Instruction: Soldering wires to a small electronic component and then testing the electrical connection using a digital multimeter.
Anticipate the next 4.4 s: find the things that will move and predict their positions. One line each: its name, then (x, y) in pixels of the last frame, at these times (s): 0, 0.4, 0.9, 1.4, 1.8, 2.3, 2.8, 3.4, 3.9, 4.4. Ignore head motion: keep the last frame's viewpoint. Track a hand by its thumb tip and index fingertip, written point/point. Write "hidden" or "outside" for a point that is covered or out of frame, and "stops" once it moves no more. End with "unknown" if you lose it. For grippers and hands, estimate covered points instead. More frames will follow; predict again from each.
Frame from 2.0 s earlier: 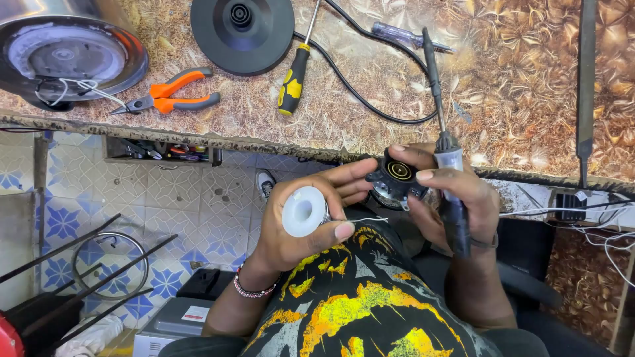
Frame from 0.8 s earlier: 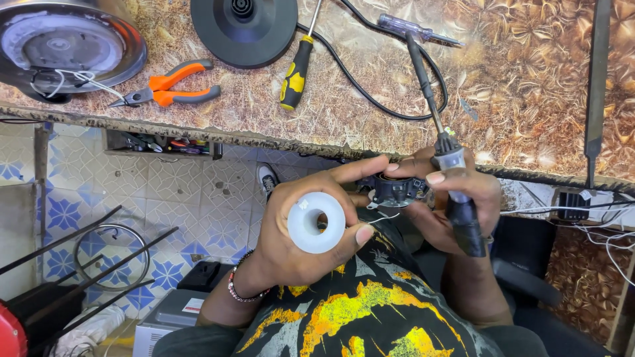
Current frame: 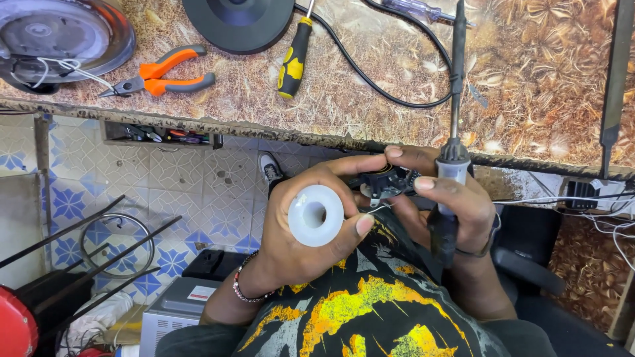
white solder wire spool: (316, 215) (307, 209) (317, 217) (312, 219) (298, 221) (302, 224) (306, 230) (310, 240) (312, 245) (309, 226)
round black kettle connector: (387, 183) (385, 183) (380, 181) (374, 188) (355, 179) (343, 165) (341, 164) (344, 167) (346, 168) (379, 185)
soldering iron with taped handle: (453, 151) (447, 152) (444, 145) (439, 154) (531, 207) (522, 278) (498, 272) (483, 268) (493, 276) (490, 175)
left hand: (370, 220)/(356, 215) (358, 211)/(349, 208) (370, 223)/(356, 218) (363, 219)/(349, 217) (349, 213)/(333, 211) (346, 204)/(327, 206) (348, 208)/(329, 203) (354, 215)/(335, 210) (357, 216)/(335, 214) (368, 228)/(348, 222)
right hand: (393, 199)/(415, 184) (402, 201)/(419, 191) (402, 190)/(419, 178) (397, 192)/(411, 191) (529, 249)/(486, 213) (557, 330)/(520, 298) (524, 269)/(479, 258) (475, 286)/(457, 273) (518, 282)/(466, 281) (446, 219)/(429, 180)

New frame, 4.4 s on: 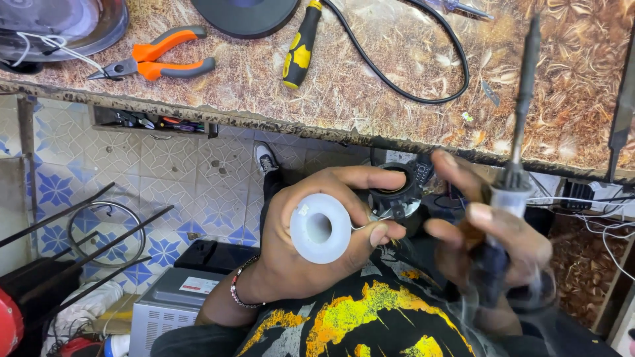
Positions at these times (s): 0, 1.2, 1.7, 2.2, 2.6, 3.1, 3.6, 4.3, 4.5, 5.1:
white solder wire spool: (319, 228) (301, 214) (325, 206) (349, 130) (346, 123) (344, 114) stops
round black kettle connector: (401, 188) (430, 177) (466, 194) (466, 166) (474, 174) (485, 172) (491, 177) (436, 178) (429, 177) (432, 173)
soldering iron with taped handle: (512, 178) (526, 140) (557, 137) (555, 135) (559, 147) (570, 151) (580, 155) (517, 142) stops
left hand: (388, 234)/(366, 227) (348, 229)/(337, 208) (378, 204)/(372, 195) (372, 152)/(354, 112) (375, 115)/(373, 108) (352, 157)/(357, 137) (263, 37)/(267, 10) (391, 231)/(384, 203) (395, 230)/(383, 219) (363, 174)/(364, 165)
right hand: (461, 224)/(445, 181) (451, 196)/(515, 186) (492, 212)/(556, 188) (491, 185)/(553, 166) (498, 195)/(557, 173) (504, 191)/(567, 175) (510, 193)/(575, 179) (449, 196)/(513, 169) (441, 199)/(510, 174) (441, 193)/(512, 167)

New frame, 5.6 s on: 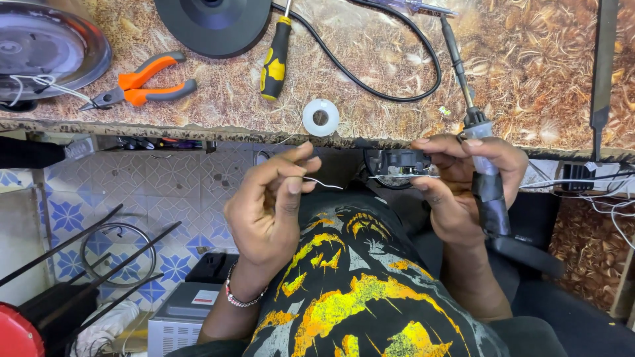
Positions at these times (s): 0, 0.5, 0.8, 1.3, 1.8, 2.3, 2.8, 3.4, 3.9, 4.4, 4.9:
round black kettle connector: (403, 164) (396, 167) (393, 167) (393, 166) (391, 167) (382, 168) (370, 176) (360, 180) (359, 177) (358, 169) (366, 166)
soldering iron with taped handle: (476, 124) (466, 125) (462, 125) (461, 124) (458, 125) (445, 128) (430, 139) (421, 138) (454, 161) (530, 285) (501, 278)
left hand: (296, 181)/(301, 171) (274, 187)/(263, 175) (284, 182)/(290, 167) (287, 186)/(287, 179) (287, 173)/(297, 164) (293, 182)/(292, 174) (320, 182)/(310, 180) (330, 204)/(316, 198) (347, 206)/(329, 207) (351, 206)/(339, 210) (361, 206)/(354, 210)
right hand: (415, 177)/(476, 152) (409, 180)/(467, 155) (407, 181)/(464, 154) (405, 179)/(463, 153) (403, 181)/(458, 147) (394, 183)/(445, 147) (377, 190)/(425, 160) (382, 190)/(414, 161) (443, 203)/(453, 186) (560, 302)/(518, 283) (507, 288)/(494, 286)

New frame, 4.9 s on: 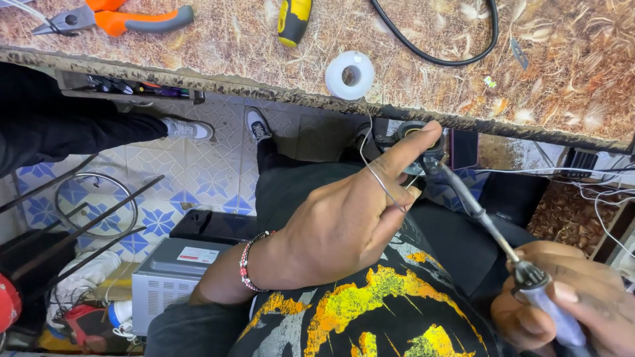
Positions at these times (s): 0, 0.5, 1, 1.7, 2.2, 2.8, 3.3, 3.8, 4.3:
soldering iron with taped handle: (526, 273) (518, 262) (510, 260) (507, 261) (512, 263) (515, 264) (515, 268) stops
left hand: (408, 196)/(400, 200) (408, 191)/(422, 151) (408, 188)/(413, 183) (421, 194)/(401, 202) (417, 191)/(408, 188) (421, 189)/(403, 197) (424, 193)/(394, 209) (423, 193)/(398, 206) (422, 194)/(403, 201)
right hand: (533, 285)/(514, 280) (515, 266)/(525, 295) (504, 308)/(532, 272) (497, 297)/(534, 274) (517, 282)/(531, 278) (508, 277)/(524, 288) (520, 259)/(529, 286) (533, 274)/(536, 280) (530, 279)/(534, 284)

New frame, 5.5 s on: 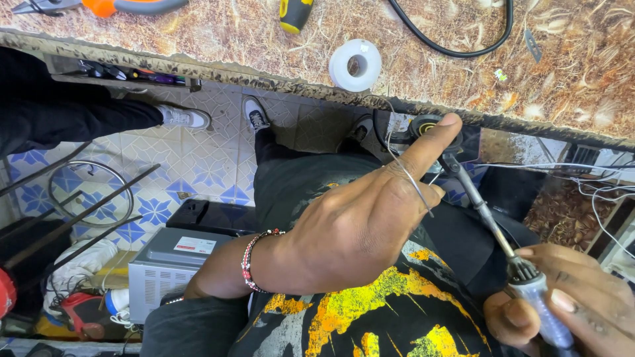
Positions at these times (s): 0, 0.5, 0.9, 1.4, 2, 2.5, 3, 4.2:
soldering iron with taped handle: (520, 269) (523, 271) (519, 269) (520, 271) (519, 273) (522, 276) (519, 276) (555, 283)
left hand: (441, 196)/(418, 201) (441, 195)/(420, 196) (444, 195)/(417, 198) (443, 196)/(420, 198) (440, 197)/(414, 206) (439, 197)/(410, 210) (438, 199)/(410, 210) (443, 197)/(405, 214)
right hand: (525, 300)/(547, 286) (545, 297)/(537, 291) (529, 290)/(541, 289) (529, 296)/(537, 290) (525, 298)/(542, 294) (533, 309)/(536, 298) (517, 309)/(543, 303) (580, 348)/(563, 292)

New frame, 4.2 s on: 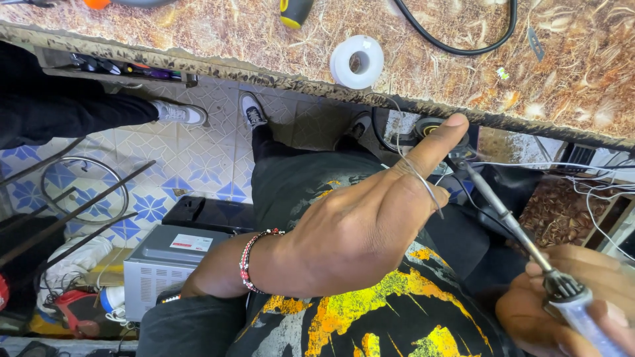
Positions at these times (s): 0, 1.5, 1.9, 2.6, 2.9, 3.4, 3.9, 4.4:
round black kettle connector: (438, 138) (434, 138) (437, 139) (436, 138) (443, 147) (450, 173) (491, 198) (462, 278)
soldering iron with taped handle: (556, 282) (544, 289) (537, 283) (587, 319) (598, 188) (528, 135) (623, 185) (605, 264)
left hand: (447, 196)/(409, 213) (431, 202)/(397, 223) (435, 203)/(399, 225) (439, 199)/(404, 223) (434, 207)/(427, 206) (442, 221)/(425, 211) (375, 201)/(354, 179) (446, 317)/(467, 206)
right hand: (580, 347)/(563, 291) (543, 312)/(537, 305) (557, 355)/(567, 308) (582, 355)/(558, 307) (530, 225)/(514, 184) (454, 188)/(477, 178) (501, 222)/(570, 230) (507, 337)/(521, 285)

